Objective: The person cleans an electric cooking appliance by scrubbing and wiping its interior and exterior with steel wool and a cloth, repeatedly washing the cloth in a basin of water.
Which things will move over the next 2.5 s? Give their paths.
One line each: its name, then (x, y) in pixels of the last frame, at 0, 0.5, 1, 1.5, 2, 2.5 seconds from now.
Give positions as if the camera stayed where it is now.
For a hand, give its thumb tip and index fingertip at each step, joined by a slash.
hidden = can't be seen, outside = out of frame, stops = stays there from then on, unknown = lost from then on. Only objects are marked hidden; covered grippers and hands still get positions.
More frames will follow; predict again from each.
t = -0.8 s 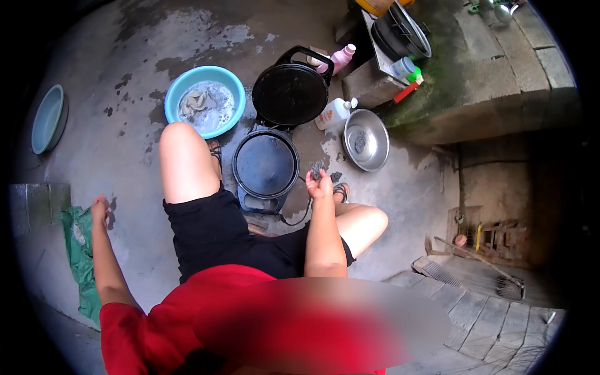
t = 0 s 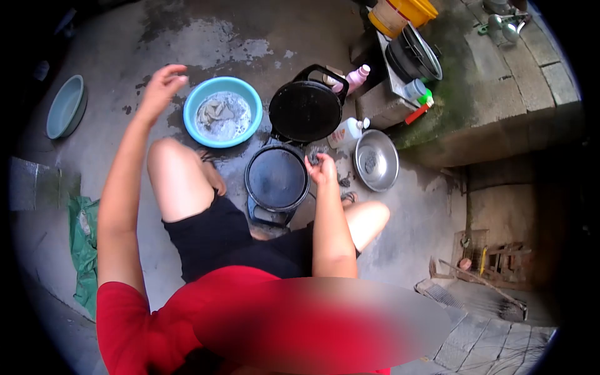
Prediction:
gray wet cloth: (215, 112) (215, 107) (226, 119) (228, 110) (223, 95) (233, 115)
steel wool scrubber: (316, 156) (291, 177) (319, 181) (335, 182) (339, 177) (339, 177)
left hand: (184, 79)/(185, 68) (214, 107)/(199, 102) (229, 123)/(229, 116) (228, 95)/(225, 104) (222, 77)/(222, 84) (235, 98)/(228, 101)
right hand: (317, 153)/(317, 151) (294, 170)/(291, 169) (321, 175)/(319, 173) (339, 178)/(336, 178) (322, 157)/(318, 157) (240, 100)/(228, 98)

